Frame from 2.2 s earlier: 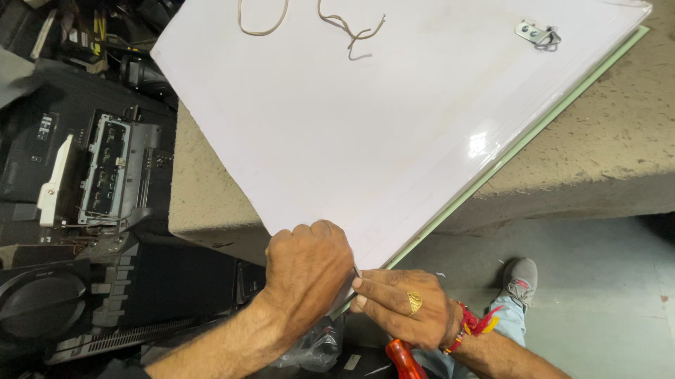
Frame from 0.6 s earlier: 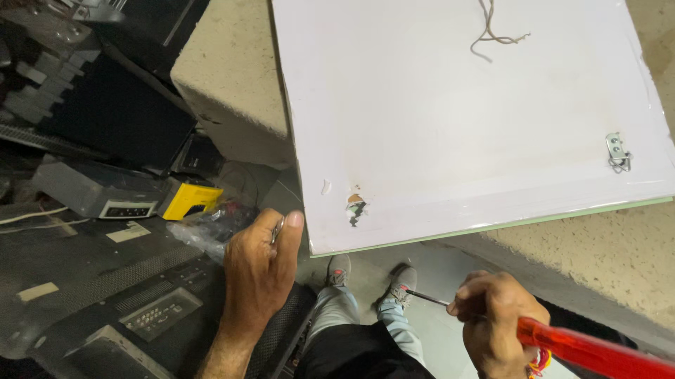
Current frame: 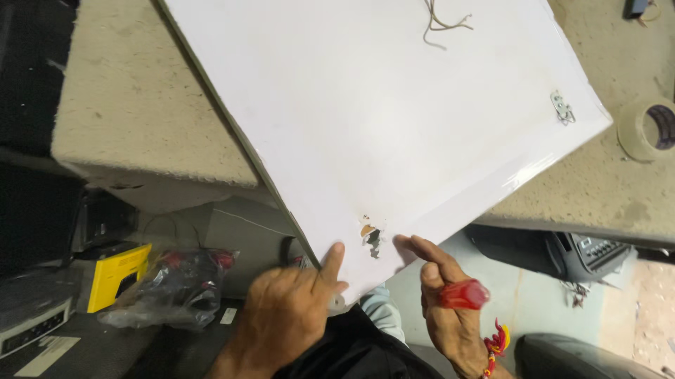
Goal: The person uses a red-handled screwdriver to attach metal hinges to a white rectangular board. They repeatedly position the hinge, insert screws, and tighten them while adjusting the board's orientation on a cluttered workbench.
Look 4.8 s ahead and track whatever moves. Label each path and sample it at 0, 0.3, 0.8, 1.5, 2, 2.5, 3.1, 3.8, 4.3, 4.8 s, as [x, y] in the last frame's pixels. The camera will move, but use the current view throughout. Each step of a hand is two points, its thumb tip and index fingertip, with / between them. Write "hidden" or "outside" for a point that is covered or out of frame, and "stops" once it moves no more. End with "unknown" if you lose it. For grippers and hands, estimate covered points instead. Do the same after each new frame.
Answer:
red-handled screwdriver: [460, 296] [454, 335] [426, 231] [399, 265] [418, 228] [391, 243] [384, 243] [464, 253] [343, 300] [430, 245]
metal hinge with triangular ring: [336, 303] [344, 309] [371, 228] [363, 254] [373, 230] [372, 235] [375, 234] stops
white rectangular board: [380, 84] [370, 79] [364, 65] stops
left hand: [344, 289]/[340, 249] [343, 289]/[333, 291] [345, 230]/[346, 204] [365, 260]/[364, 277] [361, 232]/[361, 218] [356, 226]/[357, 226] [355, 231]/[358, 228] [361, 216]/[365, 195] [318, 234]/[356, 226] [341, 229]/[348, 203]
right hand: [428, 270]/[413, 252] [398, 310]/[401, 295] [395, 242]/[394, 223] [379, 282]/[386, 260] [383, 247]/[388, 241] [382, 265]/[393, 238] [377, 261]/[383, 242] [429, 254]/[430, 244] [348, 294]/[349, 267] [405, 262]/[399, 256]

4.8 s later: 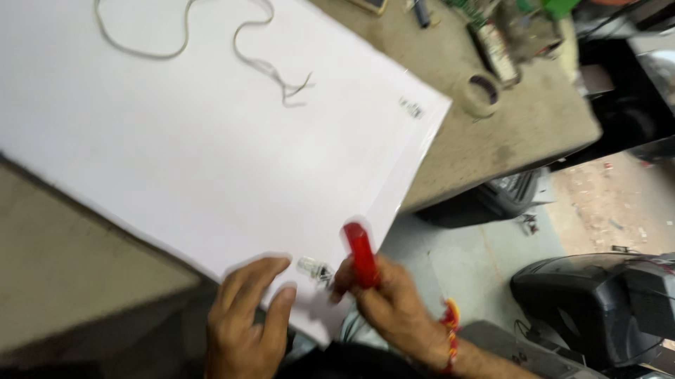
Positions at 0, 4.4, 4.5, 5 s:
red-handled screwdriver: [362, 261] [324, 236] [351, 221] [441, 251]
left hand: [284, 288]/[280, 263] [315, 262]/[319, 249] [308, 264]/[313, 251] [303, 262]/[307, 257]
right hand: [351, 286]/[343, 283] [338, 272]/[333, 261] [370, 273]/[368, 257] [427, 256]/[469, 221]

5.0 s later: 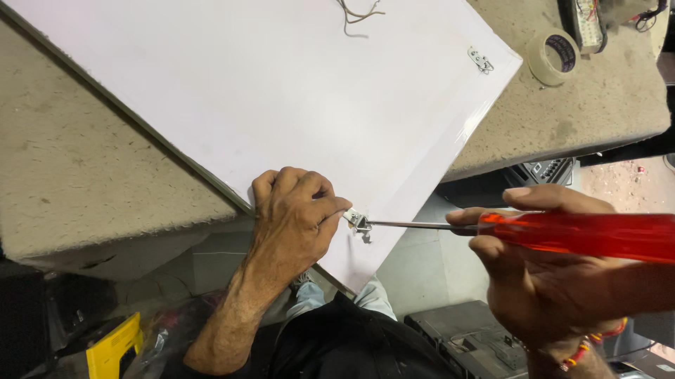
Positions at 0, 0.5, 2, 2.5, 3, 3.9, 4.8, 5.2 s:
red-handled screwdriver: [517, 230] [487, 221] [472, 233] [470, 241] [466, 223] [465, 242] [446, 214] [459, 238]
left hand: [337, 218]/[342, 213] [335, 221]/[342, 213] [331, 215]/[351, 218] [345, 227]/[344, 220] [346, 226]/[345, 218] [344, 228]/[346, 221] [372, 238]/[347, 217] [371, 237]/[347, 216]
right hand: [497, 232]/[565, 199] [471, 234]/[583, 245] [480, 234]/[566, 211] [475, 240]/[579, 199] [467, 237]/[565, 153] [459, 237]/[570, 211] [444, 241]/[520, 174] [469, 278]/[497, 207]

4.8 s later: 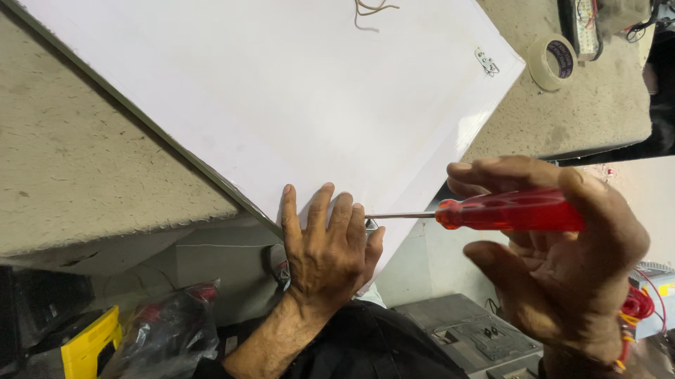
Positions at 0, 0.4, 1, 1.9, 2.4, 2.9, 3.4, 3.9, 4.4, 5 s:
red-handled screwdriver: [475, 214] [476, 236] [505, 216] [488, 238] [509, 225] [515, 216] [511, 225] [515, 231] [498, 220] [505, 218]
left hand: [381, 232]/[356, 211] [379, 231]/[357, 210] [386, 229]/[364, 215] [392, 233]/[373, 212] [395, 231]/[372, 207] [394, 235]/[366, 212] [390, 229]/[366, 210] [394, 234]/[370, 213] [397, 236]/[371, 212] [395, 228]/[369, 210]
right hand: [465, 238]/[558, 181] [481, 272]/[518, 208] [535, 232]/[558, 231] [488, 280]/[504, 231] [570, 246]/[574, 226] [576, 258]/[601, 236] [535, 234]/[576, 243] [523, 258]/[544, 223] [525, 238]/[520, 196] [521, 233]/[544, 229]

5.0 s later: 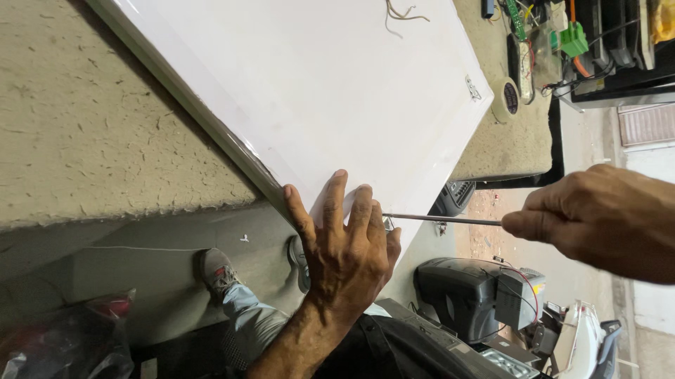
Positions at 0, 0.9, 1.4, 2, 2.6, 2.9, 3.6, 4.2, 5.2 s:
red-handled screwdriver: [490, 222] [485, 209] [604, 112] [455, 109] [458, 121] [483, 142] [386, 168] [377, 202] [361, 202]
left hand: [395, 227]/[370, 208] [398, 227]/[373, 209] [392, 236]/[367, 208] [352, 252]/[337, 243] [361, 226]/[347, 214] [360, 229]/[341, 215] [356, 222]/[354, 212] [357, 218]/[354, 211] [363, 210]/[362, 205]
right hand: [509, 235]/[518, 232] [513, 228]/[518, 222] [581, 121]/[585, 128] [453, 136]/[460, 137] [456, 132]/[458, 131] [475, 119]/[470, 116] [374, 195]/[360, 192] [377, 199]/[375, 193] [375, 204]/[380, 198]

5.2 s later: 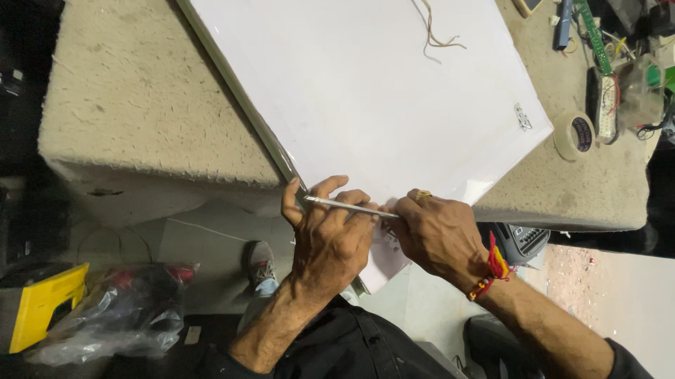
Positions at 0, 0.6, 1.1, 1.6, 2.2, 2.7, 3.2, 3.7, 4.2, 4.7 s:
red-handled screwdriver: [380, 214] [443, 220] [482, 241] [477, 244] [516, 252] [504, 255] [501, 267] [505, 310] [503, 306] [523, 305]
white rectangular board: [374, 84] [374, 84] [374, 84] [374, 84] [374, 84] [374, 84] [375, 58] [373, 80] stops
left hand: [373, 217]/[373, 212] [384, 211]/[387, 214] [385, 223]/[388, 216] [378, 220]/[385, 215] [385, 255]/[386, 213] [392, 252]/[390, 219] [395, 254]/[377, 243] [483, 283]/[489, 249] [449, 266]/[447, 247] [460, 265]/[457, 244]
right hand: [392, 217]/[400, 213] [425, 232]/[421, 244] [484, 259]/[468, 235] [475, 262]/[461, 241] [508, 264]/[505, 243] [498, 268]/[492, 246] [491, 284]/[490, 258] [511, 342]/[522, 300] [525, 351]/[525, 300] [552, 368]/[543, 307]

